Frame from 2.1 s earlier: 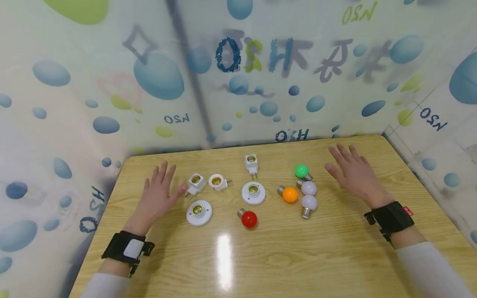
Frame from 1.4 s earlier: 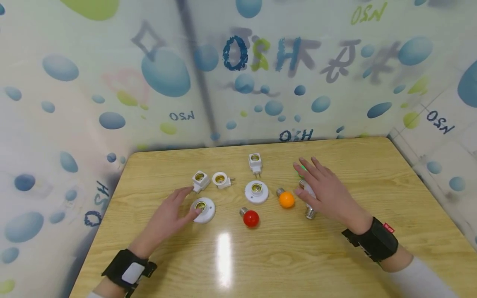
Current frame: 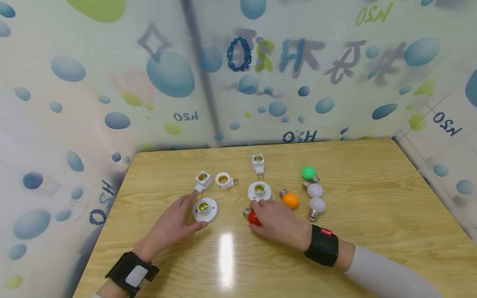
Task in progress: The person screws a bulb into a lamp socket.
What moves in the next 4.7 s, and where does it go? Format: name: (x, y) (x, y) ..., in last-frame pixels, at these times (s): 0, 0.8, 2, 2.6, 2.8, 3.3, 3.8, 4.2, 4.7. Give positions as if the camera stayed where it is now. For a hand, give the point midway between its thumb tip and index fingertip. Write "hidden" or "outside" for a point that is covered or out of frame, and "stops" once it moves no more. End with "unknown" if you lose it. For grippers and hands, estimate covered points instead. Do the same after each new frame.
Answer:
red bulb: (253, 218) (306, 191) (286, 196) (272, 202) (272, 202) (272, 200) (273, 197) (275, 196) (272, 199)
round white lamp socket: (205, 209) (206, 210) (254, 204) (255, 204) (256, 205) (256, 203) (255, 203) (258, 204) (254, 202)
left hand: (198, 207) (203, 211) (251, 205) stops
right hand: (248, 218) (299, 193) (279, 198) (266, 204) stops

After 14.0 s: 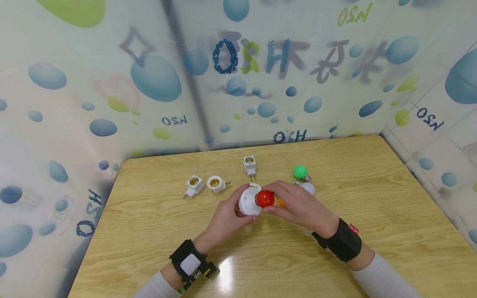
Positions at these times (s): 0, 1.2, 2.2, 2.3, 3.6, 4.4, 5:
red bulb: (265, 199) (263, 201) (263, 194) (263, 194) (264, 191) (265, 187) (268, 183)
round white lamp socket: (250, 201) (249, 204) (250, 198) (250, 198) (249, 197) (251, 194) (256, 190)
left hand: (249, 201) (248, 204) (243, 193) (242, 192) (244, 193) (245, 190) (240, 189)
right hand: (259, 202) (259, 204) (256, 198) (257, 198) (256, 193) (258, 190) (265, 185)

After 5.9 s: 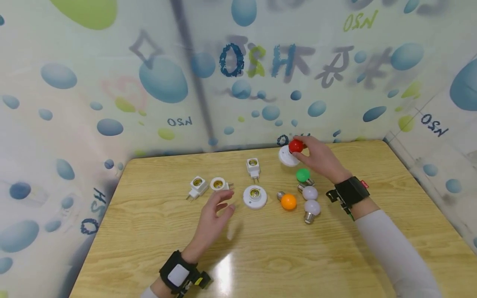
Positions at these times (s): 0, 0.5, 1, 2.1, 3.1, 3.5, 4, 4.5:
left hand: (230, 199) (228, 200) (229, 198) (249, 194) (252, 197) (252, 198) (248, 196) (244, 197)
right hand: (291, 147) (293, 146) (291, 148) (305, 164) (299, 184) (299, 185) (291, 189) (285, 195)

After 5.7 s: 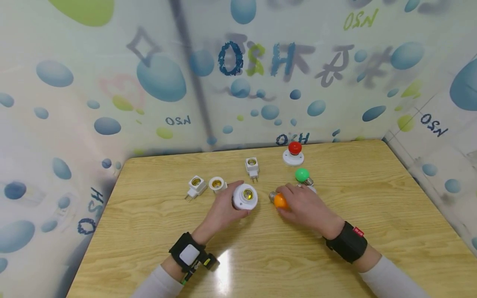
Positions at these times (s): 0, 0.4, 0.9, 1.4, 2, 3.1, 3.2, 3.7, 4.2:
orange bulb: (280, 200) (278, 196) (266, 196) (264, 195) (266, 193) (270, 197) (270, 197) (276, 204) (282, 196)
left hand: (242, 197) (244, 197) (247, 198) (249, 198) stops
right hand: (274, 201) (271, 199) (262, 199) (260, 198) (262, 196) (267, 204) (267, 204) (263, 199) (267, 195)

